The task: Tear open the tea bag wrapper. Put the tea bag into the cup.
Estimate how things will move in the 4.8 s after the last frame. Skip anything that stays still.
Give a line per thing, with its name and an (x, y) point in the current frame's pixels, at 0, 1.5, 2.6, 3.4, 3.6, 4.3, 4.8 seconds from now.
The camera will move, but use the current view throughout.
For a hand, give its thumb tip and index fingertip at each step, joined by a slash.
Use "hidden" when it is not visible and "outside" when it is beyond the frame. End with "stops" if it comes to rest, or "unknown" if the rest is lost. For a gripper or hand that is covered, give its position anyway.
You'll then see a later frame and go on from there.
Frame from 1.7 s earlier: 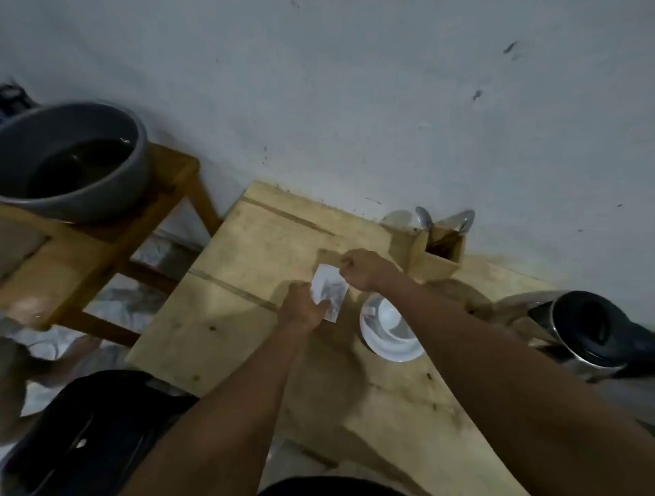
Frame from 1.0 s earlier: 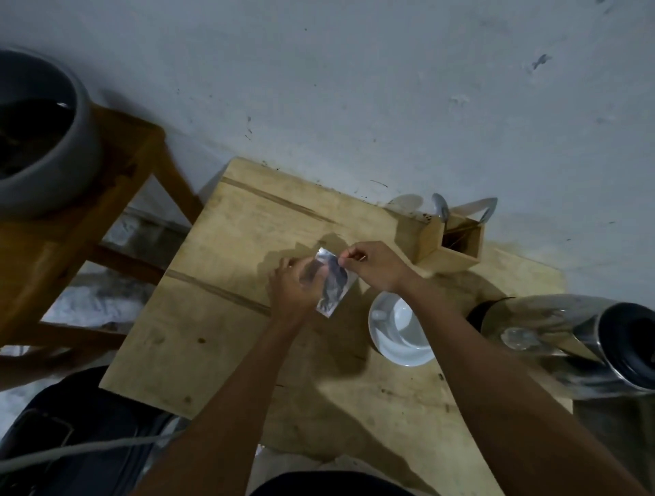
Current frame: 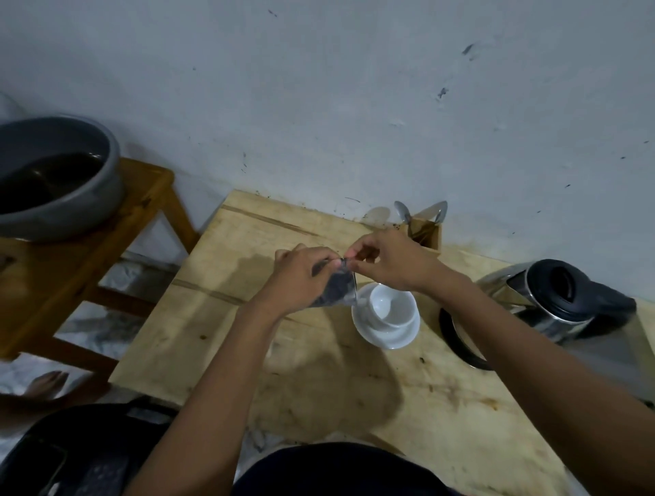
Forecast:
silver foil sachet: (336, 286) (326, 271) (299, 288) (419, 303) (440, 312) (414, 295) (408, 291)
left hand: (338, 257)/(343, 264) (333, 233)/(339, 241) (295, 258)/(301, 266) (407, 285)/(412, 292) (395, 283)/(392, 283) (361, 305)/(367, 301) (362, 304)/(368, 298)
right hand: (342, 263)/(343, 263) (357, 245)/(355, 248) (340, 282)/(331, 280) (424, 322)/(419, 315) (446, 328)/(443, 328) (428, 291)/(428, 298) (423, 287)/(420, 285)

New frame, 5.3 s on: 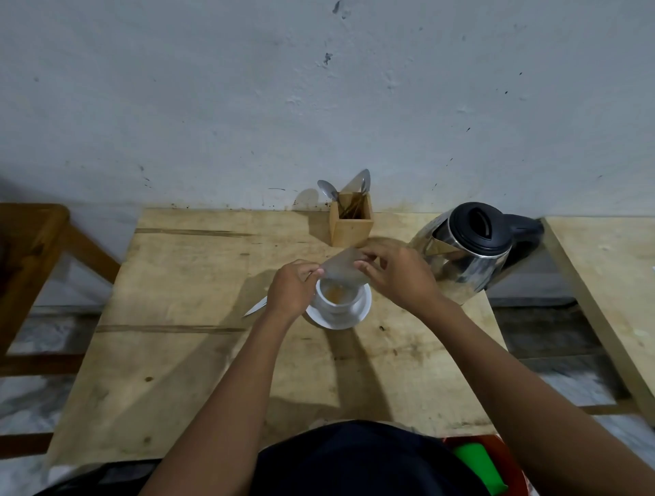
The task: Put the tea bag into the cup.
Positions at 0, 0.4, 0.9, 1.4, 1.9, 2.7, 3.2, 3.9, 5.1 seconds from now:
silver foil sachet: (344, 268) (343, 262) (345, 257) (344, 260) (343, 262) (341, 262) (341, 265) (346, 266) (363, 254)
left hand: (319, 272)/(322, 272) (319, 269)/(323, 270) (320, 268)/(321, 266) (319, 269)/(320, 268) (316, 270)/(318, 268) (318, 272)/(320, 272) (319, 277)/(320, 275) (319, 275)/(322, 276) (325, 257)/(327, 262)
right hand: (358, 261)/(357, 255) (365, 260)/(365, 256) (370, 255)/(369, 244) (367, 251)/(368, 249) (368, 254)/(367, 252) (365, 259)/(364, 256) (366, 263)/(365, 261) (370, 265)/(371, 264) (368, 276)/(363, 276)

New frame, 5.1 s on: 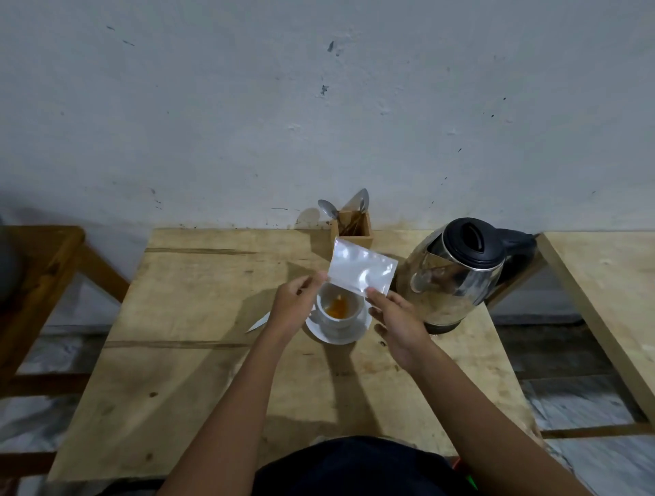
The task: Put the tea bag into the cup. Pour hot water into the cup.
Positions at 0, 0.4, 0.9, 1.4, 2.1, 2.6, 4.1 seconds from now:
silver foil sachet: (361, 269) (322, 266) (277, 316) stops
steel electric kettle with black lid: (455, 273) (455, 273) (455, 273) (455, 273) (455, 273) (451, 274) (438, 267)
left hand: (324, 272)/(327, 277) (298, 264)/(306, 271) (262, 305)/(259, 313) (293, 331)/(283, 308) (322, 297)/(322, 303) stops
right hand: (366, 290)/(362, 291) (347, 300)/(346, 306) (338, 312)/(355, 288) (324, 319)/(347, 285) (397, 274)/(399, 261) (501, 238)/(509, 229) (455, 226)/(511, 219)

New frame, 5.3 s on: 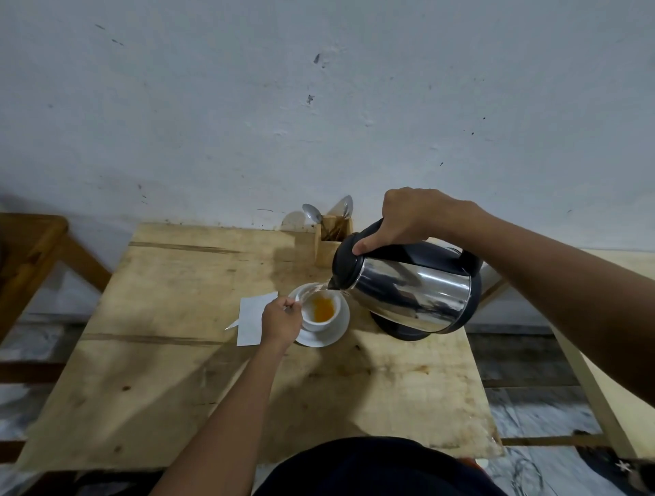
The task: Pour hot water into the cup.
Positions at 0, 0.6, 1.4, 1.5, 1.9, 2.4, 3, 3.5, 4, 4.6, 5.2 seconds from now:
steel electric kettle with black lid: (407, 283) (426, 287) (427, 284) (428, 284) (426, 286) (416, 285) (419, 275) (428, 278) (426, 278) (424, 281) (427, 276)
right hand: (352, 247)/(396, 231) (369, 252)/(414, 232) (372, 251)/(416, 230) (372, 253)/(416, 231) (380, 251)/(431, 239) (388, 241)/(443, 236) (454, 242)/(481, 264) (473, 247)/(487, 267) (473, 244)/(481, 268) (477, 236)/(490, 268) (451, 232)/(451, 229)

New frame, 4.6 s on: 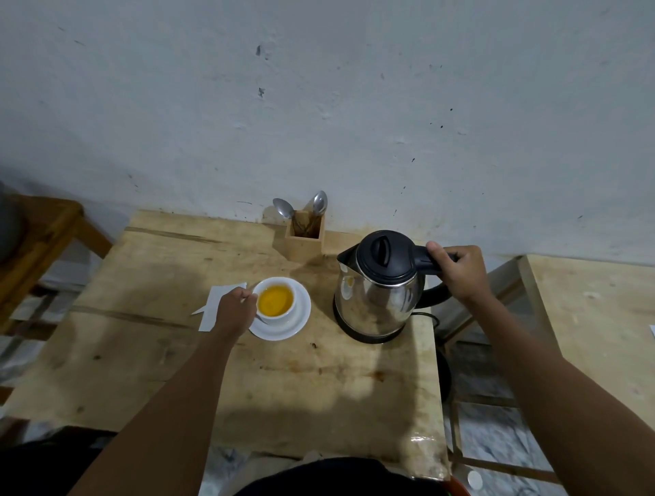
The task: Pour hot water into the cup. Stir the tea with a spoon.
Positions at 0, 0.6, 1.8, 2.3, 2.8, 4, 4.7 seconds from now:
metal spoon: (293, 218) (293, 218) (292, 207) (277, 207) (291, 277) (311, 306) (282, 306)
right hand: (427, 240)/(449, 276) (392, 234)/(397, 231) (289, 207)/(289, 205) (277, 191)/(272, 199) (288, 272)/(277, 271) (320, 313)/(316, 319) (287, 297)/(292, 309)

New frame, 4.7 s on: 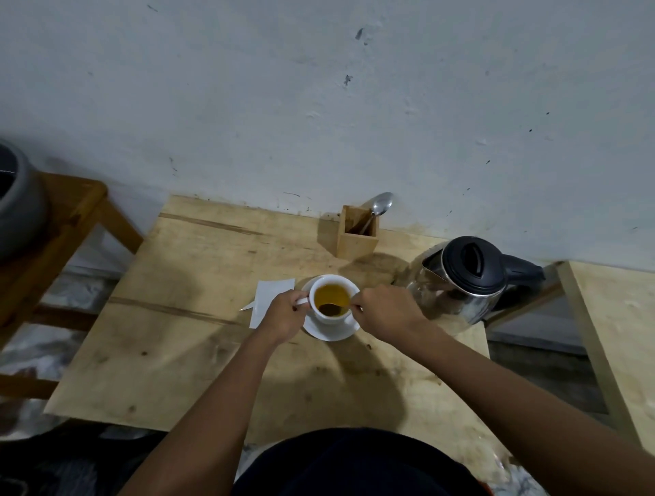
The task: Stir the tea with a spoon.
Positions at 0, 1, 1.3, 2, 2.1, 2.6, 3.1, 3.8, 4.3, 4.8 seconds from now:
metal spoon: (351, 308) (344, 292) (350, 300) (347, 303) (339, 300) (338, 297) (356, 294) (367, 309) (362, 310) (366, 315)
right hand: (358, 300)/(360, 311) (356, 278)/(357, 285) (359, 284)/(366, 290) (354, 285)/(363, 287) (344, 286)/(353, 287) (343, 284)/(351, 281) (368, 290)/(377, 310) (381, 324)/(375, 312) (374, 324)/(368, 311) (376, 329)/(369, 320)

